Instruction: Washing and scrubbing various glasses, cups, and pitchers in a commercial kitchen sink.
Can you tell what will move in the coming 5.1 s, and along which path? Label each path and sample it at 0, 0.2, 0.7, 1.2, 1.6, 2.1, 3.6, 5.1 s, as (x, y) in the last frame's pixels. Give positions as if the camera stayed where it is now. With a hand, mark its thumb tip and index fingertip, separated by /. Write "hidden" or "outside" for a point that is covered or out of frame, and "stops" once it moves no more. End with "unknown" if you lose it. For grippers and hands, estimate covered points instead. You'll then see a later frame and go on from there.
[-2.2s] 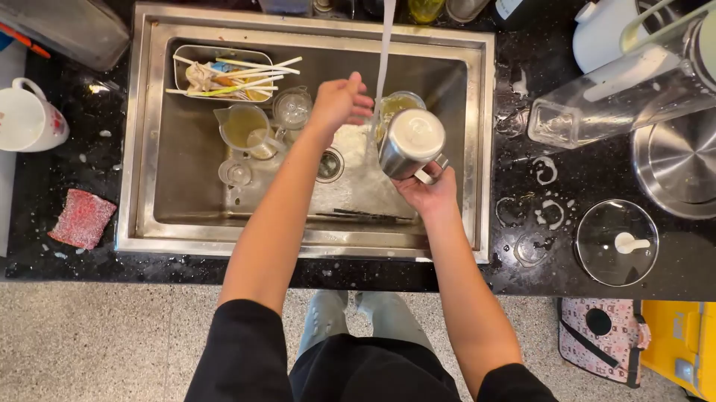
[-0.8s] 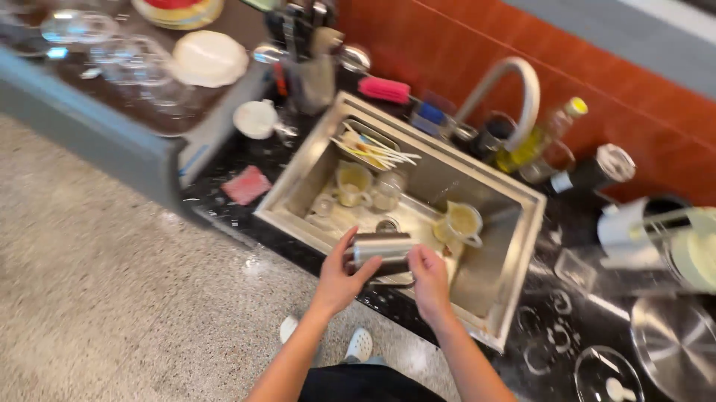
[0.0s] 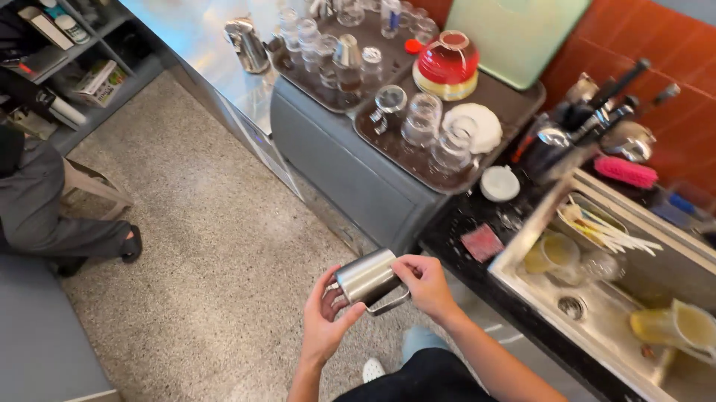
stainless steel milk pitcher: (368, 279) (352, 244) (281, 37) outside outside hidden hidden hidden
small clear ribbed glass: (486, 266) (486, 266) (486, 266) (486, 266) (486, 266) (486, 266) (486, 266) (477, 280)
left hand: (362, 306)/(338, 265) (343, 266)/(323, 235) (271, 57)/(249, 32) outside outside outside (502, 373)/(503, 363) (479, 253)/(471, 238)
right hand: (395, 266)/(390, 270) (387, 227)/(373, 235) (330, 41)/(333, 15) outside outside outside (543, 376)/(542, 372) (478, 293)/(486, 259)

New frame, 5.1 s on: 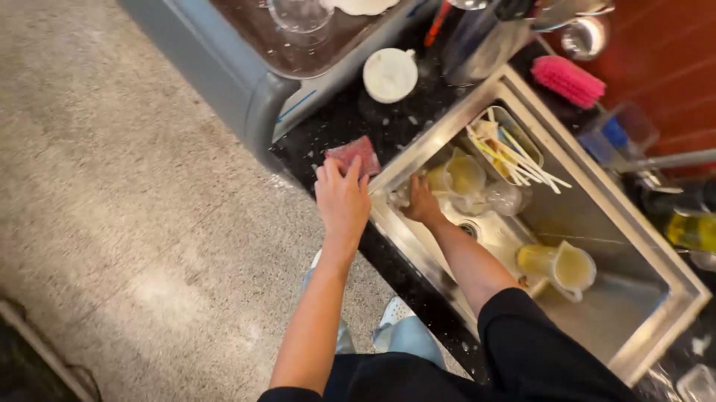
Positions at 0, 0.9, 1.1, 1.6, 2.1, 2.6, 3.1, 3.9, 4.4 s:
red scrub sponge: (354, 157) (544, 302) outside outside outside outside outside outside outside
small clear ribbed glass: (399, 197) (545, 308) outside outside outside outside (656, 396) outside outside
left hand: (368, 179)/(359, 158) (506, 284)/(525, 283) (566, 341)/(600, 359) outside outside outside (612, 399)/outside (601, 390)/outside outside/(627, 396)
right hand: (400, 211)/(415, 172) (536, 298)/(532, 257) (622, 387)/(576, 330) outside outside outside/(622, 386) (672, 357)/(633, 367) (655, 367)/(630, 381) outside/(659, 388)

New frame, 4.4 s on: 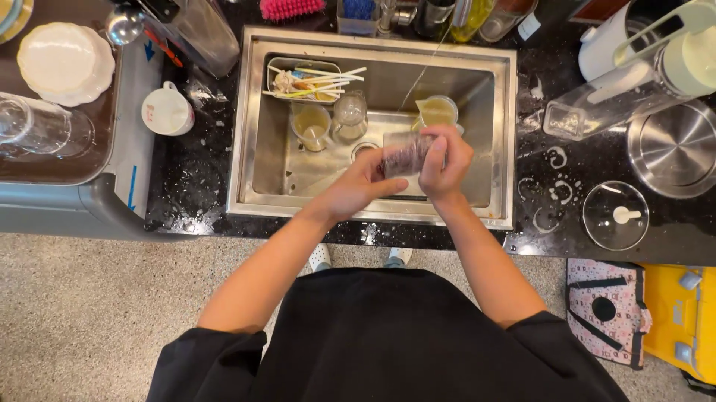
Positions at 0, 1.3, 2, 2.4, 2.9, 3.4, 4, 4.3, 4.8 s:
red scrub sponge: (394, 160) (404, 172) (369, 152) (300, 143) (192, 177) stops
small clear ribbed glass: (406, 155) (416, 170) (385, 152) (320, 163) (337, 127) (419, 127) (416, 111) (417, 115) (433, 106)
left hand: (405, 186)/(419, 153) (398, 186)/(405, 139) (381, 181)/(351, 126) (280, 141)/(297, 130) (230, 172)/(211, 157) (364, 141)/(364, 135) (417, 41)/(410, 33) (410, 76)/(411, 67) (414, 82)/(415, 97)
right hand: (439, 138)/(426, 131) (443, 148)/(417, 139) (418, 133)/(405, 134) (338, 133)/(327, 146) (350, 106)/(336, 117) (438, 109)/(420, 108) (430, 94)/(417, 100) (428, 92)/(417, 99) (453, 86)/(439, 99)

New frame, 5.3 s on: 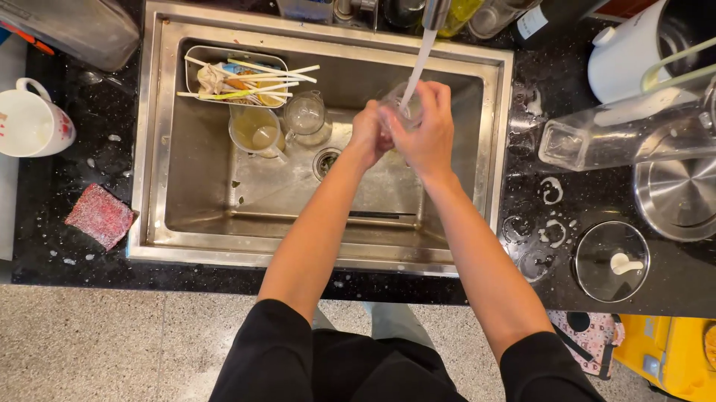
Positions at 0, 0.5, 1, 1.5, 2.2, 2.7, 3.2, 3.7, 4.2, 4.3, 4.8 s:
small clear ribbed glass: (401, 108) (401, 113) (392, 117) (395, 103) (385, 126) (387, 121) (395, 118) (393, 137) (243, 197) (206, 200) (234, 227)
white mug with red print: (32, 122) (32, 122) (32, 122) (32, 122) (32, 122) (32, 122) (32, 122) (32, 122) (32, 122) (32, 122) (117, 156)
left hand: (379, 102)/(392, 115) (381, 110)/(395, 117) (378, 121)/(391, 122) (368, 106)/(382, 107) (389, 108)/(376, 104) (376, 118)/(382, 129) (369, 99)/(388, 120) (394, 165)/(393, 130) (67, 182)/(5, 165) (57, 170)/outside (125, 201)/(123, 181)
right hand: (384, 111)/(410, 85) (404, 131)/(403, 126) (394, 138)/(400, 127) (401, 116)/(403, 112) (402, 123)/(390, 116) (396, 141)/(390, 138) (401, 117)/(404, 116) (411, 113)/(389, 118) (247, 158)/(224, 181) (205, 158)/(186, 183) (247, 184)/(227, 199)

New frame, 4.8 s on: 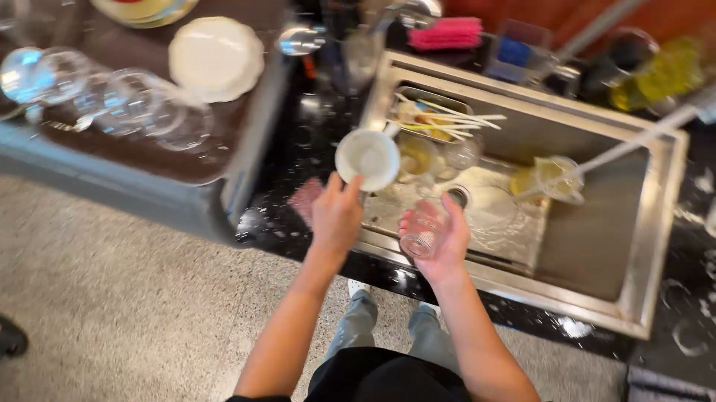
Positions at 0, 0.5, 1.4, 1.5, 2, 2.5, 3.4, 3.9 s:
small clear ribbed glass: (425, 229) (595, 283) (624, 289) (624, 288) (611, 283) (601, 242) (598, 231) (604, 236)
white mug with red print: (368, 159) (565, 181) (572, 182) (578, 183) (583, 181) (578, 185) (592, 185) (587, 185)
left hand: (355, 192)/(362, 177) (537, 205)/(549, 196) (561, 164)/(571, 164) (565, 163)/(581, 166) (577, 165)/(589, 155) (585, 163)/(572, 162) (570, 179)/(584, 160) (566, 188)/(581, 163)
right hand: (449, 197)/(421, 206) (637, 263)/(603, 260) (660, 269)/(625, 265) (659, 268)/(625, 265) (645, 262)/(613, 260) (617, 220)/(619, 188) (623, 207)/(584, 198) (623, 214)/(597, 182)

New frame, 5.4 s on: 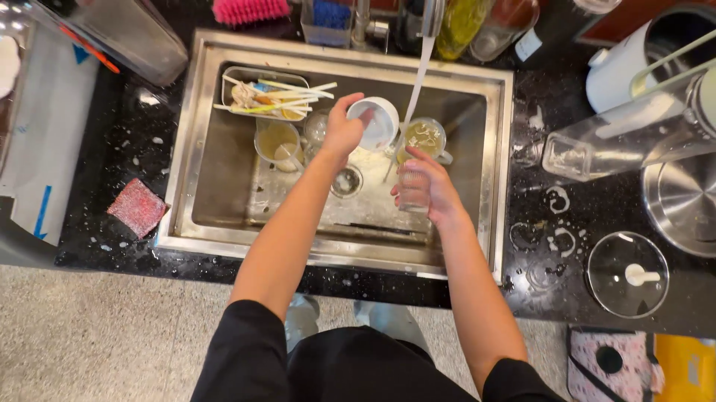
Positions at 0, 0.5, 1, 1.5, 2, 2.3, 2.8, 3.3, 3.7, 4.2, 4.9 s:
small clear ribbed glass: (414, 188) (414, 177) (410, 173) (392, 199) (280, 320) outside outside outside outside outside outside
white mug with red print: (373, 123) (384, 47) (377, 32) (307, 216) (252, 357) outside outside outside outside outside outside
left hand: (368, 114)/(361, 94) (389, 45)/(387, 40) (377, 45)/(381, 30) (304, 220)/(291, 203) (257, 374)/(242, 348) outside outside outside outside outside outside
right hand: (410, 164)/(407, 145) (411, 153)/(403, 135) (412, 150)/(402, 143) (382, 206)/(389, 188) (259, 324)/(259, 298) outside outside outside outside outside outside

